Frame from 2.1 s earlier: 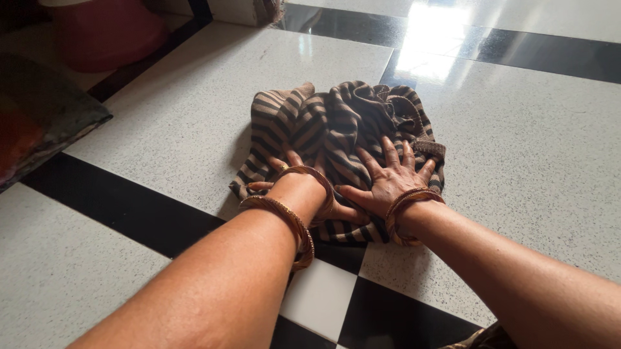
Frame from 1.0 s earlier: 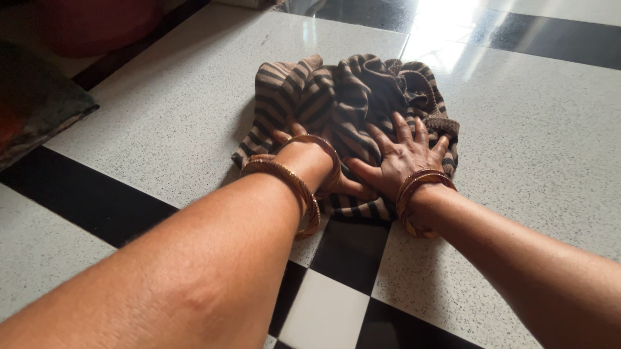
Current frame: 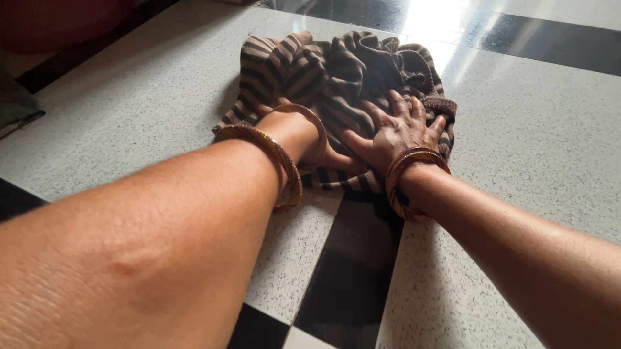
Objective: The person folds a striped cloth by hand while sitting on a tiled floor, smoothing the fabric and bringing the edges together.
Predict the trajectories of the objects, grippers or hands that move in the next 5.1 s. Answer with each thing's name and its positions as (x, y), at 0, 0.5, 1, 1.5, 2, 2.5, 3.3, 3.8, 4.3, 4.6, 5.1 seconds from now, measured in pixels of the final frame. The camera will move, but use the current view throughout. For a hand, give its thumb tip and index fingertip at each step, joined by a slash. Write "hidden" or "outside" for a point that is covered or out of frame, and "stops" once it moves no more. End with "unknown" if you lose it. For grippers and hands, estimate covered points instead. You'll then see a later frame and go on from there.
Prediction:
brown and black striped cloth: (340, 105) (337, 91) (337, 107) (436, 12) hidden hidden outside outside (618, 206) (613, 203) (612, 205)
left hand: (367, 180)/(329, 132) (365, 155)/(310, 97) (290, 201)/(324, 181) outside unknown
right hand: (338, 137)/(366, 101) (349, 124)/(362, 90) (344, 143)/(350, 122) outside unknown

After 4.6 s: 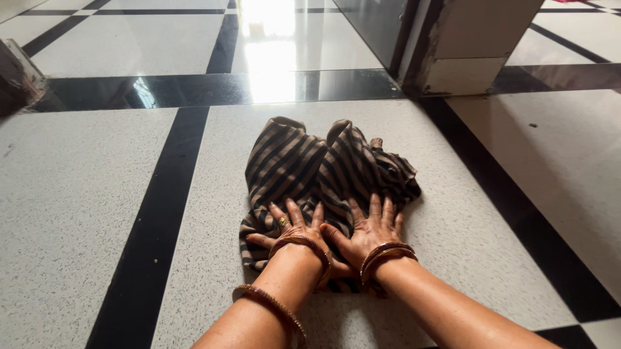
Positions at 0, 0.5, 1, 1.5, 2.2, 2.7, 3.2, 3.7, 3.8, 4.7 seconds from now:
brown and black striped cloth: (325, 192) (326, 192) (327, 180) (311, 196) (290, 265) (296, 301) (312, 314) (312, 283) (312, 284) (307, 259)
left hand: (355, 276)/(320, 207) (358, 269)/(320, 206) (354, 249)/(319, 187) (342, 287)/(303, 211) outside/(284, 285) outside/(290, 323) outside/(310, 348) outside/(315, 319) outside/(313, 317) outside/(306, 287)
right hand: (323, 229)/(353, 198) (326, 225)/(353, 195) (321, 206)/(350, 178) (311, 255)/(332, 201) (293, 344)/(316, 265) outside/(322, 296) outside/(345, 310) (330, 341)/(343, 281) (329, 340)/(341, 279) (320, 302)/(337, 250)

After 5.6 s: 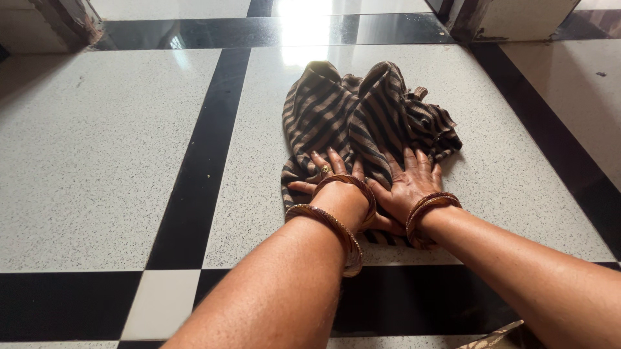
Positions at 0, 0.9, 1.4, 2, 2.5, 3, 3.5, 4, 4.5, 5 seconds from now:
brown and black striped cloth: (364, 142) (370, 119) (361, 113) (365, 108) (372, 117) (399, 106) outside outside (218, 86) (247, 125)
left hand: (400, 238)/(375, 183) (399, 207)/(376, 154) (390, 202)/(371, 146) (380, 186)/(362, 130) (380, 206)/(355, 133) (349, 85)/(356, 85) outside outside outside outside/(78, 55)
right hand: (367, 183)/(388, 150) (372, 157)/(396, 129) (358, 151)/(386, 124) (365, 146)/(391, 118) (380, 160)/(391, 133) (412, 101)/(407, 117) outside outside (256, 51)/(275, 61) (205, 176)/(242, 119)

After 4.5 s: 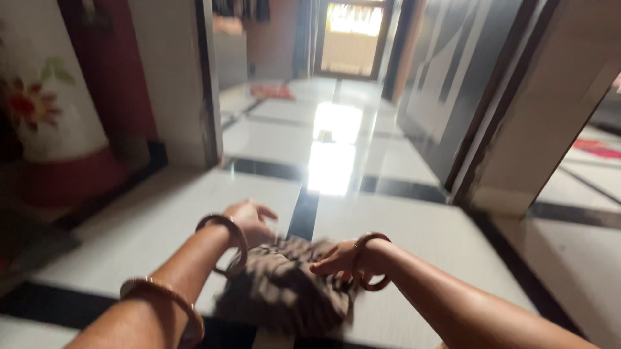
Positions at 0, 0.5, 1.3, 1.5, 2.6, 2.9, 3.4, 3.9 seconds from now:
brown and black striped cloth: (288, 286) (296, 300) (249, 320) (255, 313) (308, 323) (294, 302) (300, 287) (305, 278)
left hand: (271, 237)/(274, 220) (229, 233)/(218, 255) (207, 274)/(213, 289) (208, 276)/(214, 290) (245, 296)/(246, 292) (263, 244)/(245, 219) (315, 342)/(285, 297) (279, 339)/(279, 307)
right hand: (313, 268)/(322, 265) (263, 338)/(292, 292) outside/(226, 335) outside/(246, 324) (303, 306)/(309, 307) (320, 240)/(341, 227) (292, 300)/(305, 277) (295, 292)/(307, 269)

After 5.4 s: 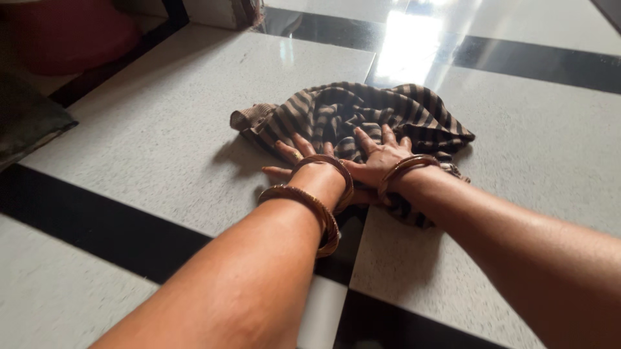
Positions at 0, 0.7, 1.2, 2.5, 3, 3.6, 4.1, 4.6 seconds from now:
brown and black striped cloth: (357, 139) (363, 145) (365, 158) (365, 148) (371, 142) (370, 139) (373, 138) (374, 134)
left hand: (358, 196)/(329, 143) (354, 212)/(333, 154) (362, 229)/(334, 169) (363, 198)/(338, 160) (374, 201)/(345, 153) (369, 201)/(342, 151) unknown
right hand: (337, 166)/(359, 130) (345, 182)/(359, 143) (349, 200)/(362, 157) (347, 183)/(368, 147) (349, 177)/(376, 142) (349, 177)/(379, 139) (349, 176)/(381, 138) (354, 169)/(383, 132)

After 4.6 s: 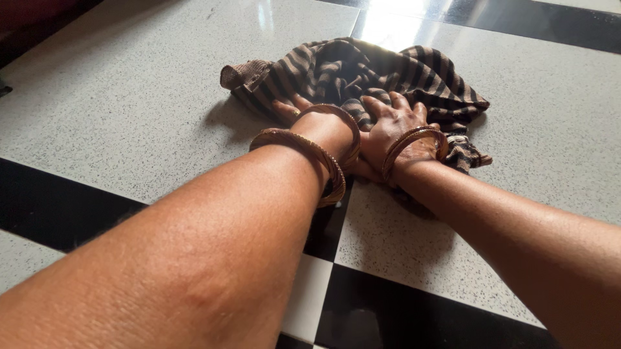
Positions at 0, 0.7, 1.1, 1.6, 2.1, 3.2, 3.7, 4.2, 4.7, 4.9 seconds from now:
brown and black striped cloth: (359, 101) (359, 97) (352, 104) (427, 71) hidden hidden outside outside (602, 163) (607, 161)
right hand: (339, 138)/(368, 99) (338, 128)/(368, 91) (355, 156)/(346, 121) outside unknown

